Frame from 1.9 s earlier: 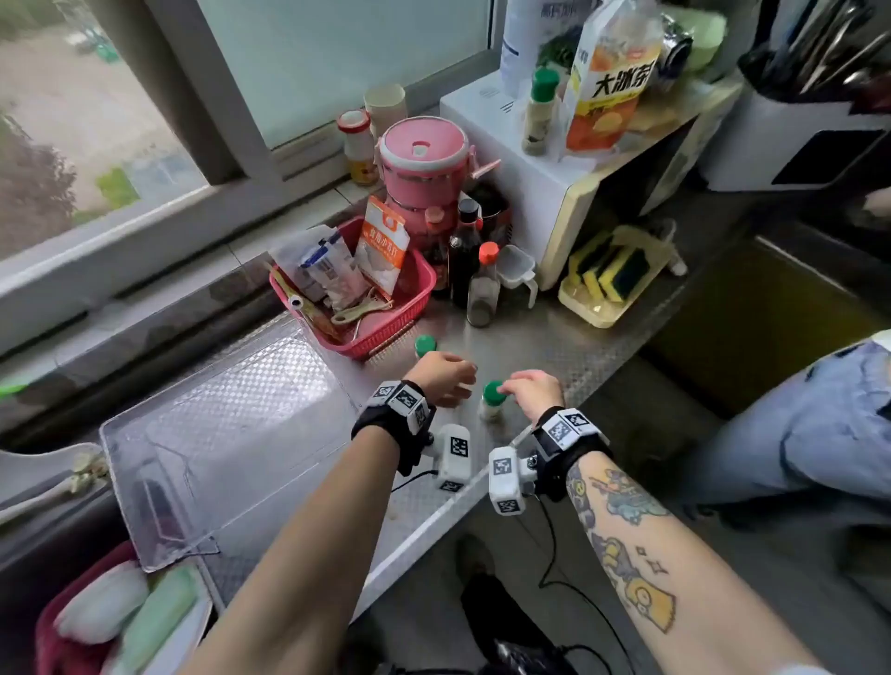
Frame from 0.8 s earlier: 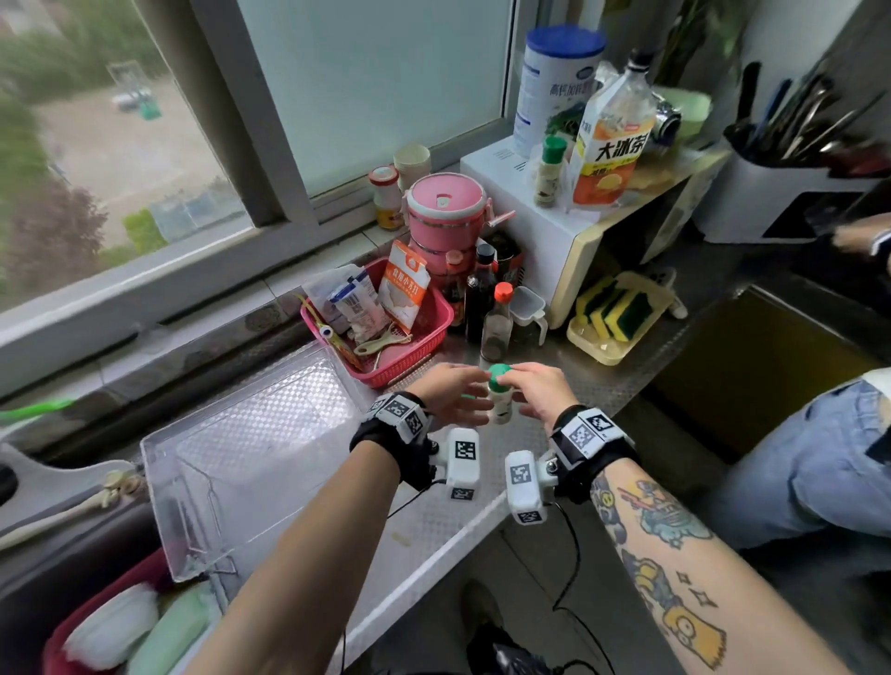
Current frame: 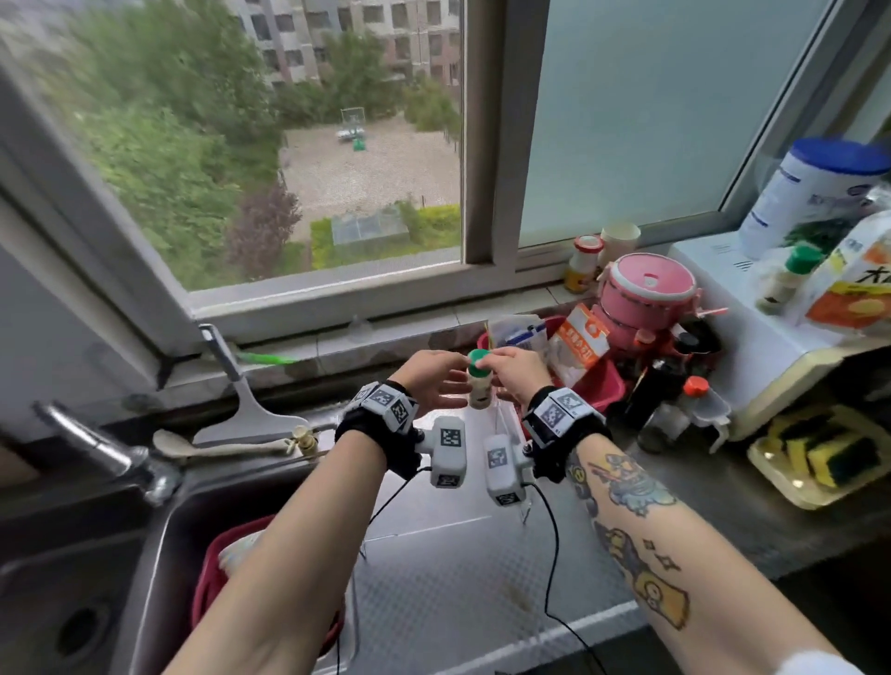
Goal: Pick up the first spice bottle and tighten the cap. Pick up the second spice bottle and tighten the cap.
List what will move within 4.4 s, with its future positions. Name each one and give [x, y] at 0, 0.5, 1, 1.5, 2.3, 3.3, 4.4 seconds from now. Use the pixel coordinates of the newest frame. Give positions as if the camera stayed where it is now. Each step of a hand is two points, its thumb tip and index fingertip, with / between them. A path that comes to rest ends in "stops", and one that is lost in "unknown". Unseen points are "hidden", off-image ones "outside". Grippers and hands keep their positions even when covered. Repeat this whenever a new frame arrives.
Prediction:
green-capped bottle of brown spice: [623, 488] [623, 488] [623, 488] [623, 488] [623, 488] [628, 488] [480, 409]
left hand: [475, 367]/[480, 369] [485, 380]/[490, 378] [483, 379]/[486, 381] [479, 368]/[483, 370] [633, 439]/[636, 444] [620, 486]/[632, 481] [467, 394]/[473, 389]
right hand: [475, 364]/[479, 356] [485, 380]/[483, 371] [485, 380]/[482, 376] [516, 374]/[517, 375] [648, 446]/[656, 455] [624, 479]/[620, 483] [477, 388]/[474, 394]

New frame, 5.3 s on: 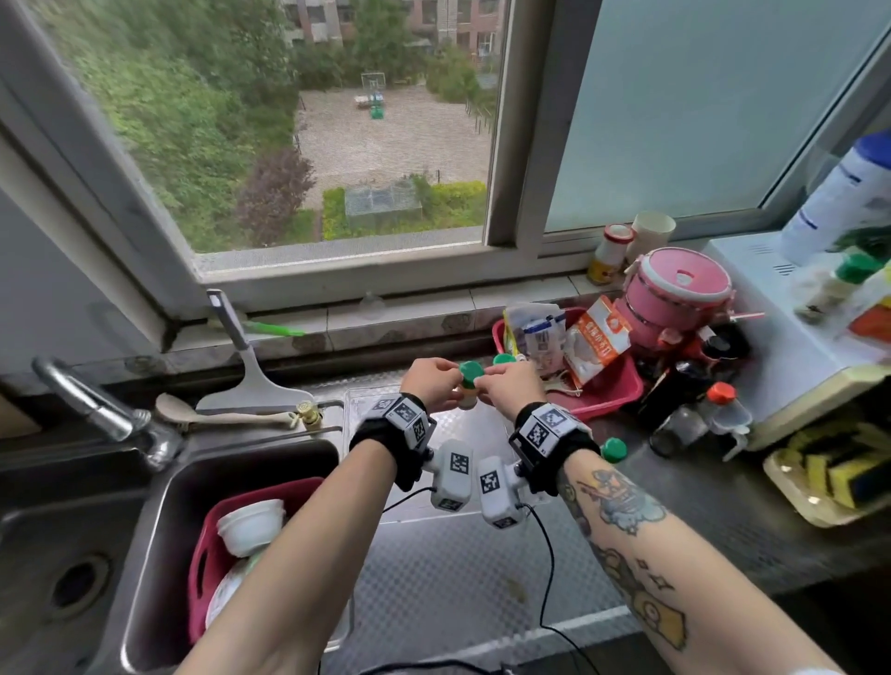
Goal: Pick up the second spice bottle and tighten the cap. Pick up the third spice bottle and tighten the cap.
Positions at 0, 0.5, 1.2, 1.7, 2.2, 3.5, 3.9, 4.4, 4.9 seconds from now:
green-capped bottle of pale spice: [611, 454] [611, 454] [611, 454] [611, 454] hidden [620, 451] [611, 414] [471, 410] [432, 387]
left hand: [459, 379]/[466, 373] [464, 374]/[471, 370] [466, 370]/[469, 365] [463, 371]/[468, 371] [527, 404]/[532, 411] [624, 449]/[618, 447] [613, 406]/[609, 406] [473, 397]/[471, 397] [427, 377]/[433, 376]
right hand: [468, 387]/[470, 383] [479, 373]/[482, 375] [479, 378]/[476, 382] [514, 398]/[507, 409] [575, 412]/[576, 416] [627, 440]/[627, 442] [615, 393]/[613, 409] [475, 388]/[477, 407] [437, 388]/[432, 380]

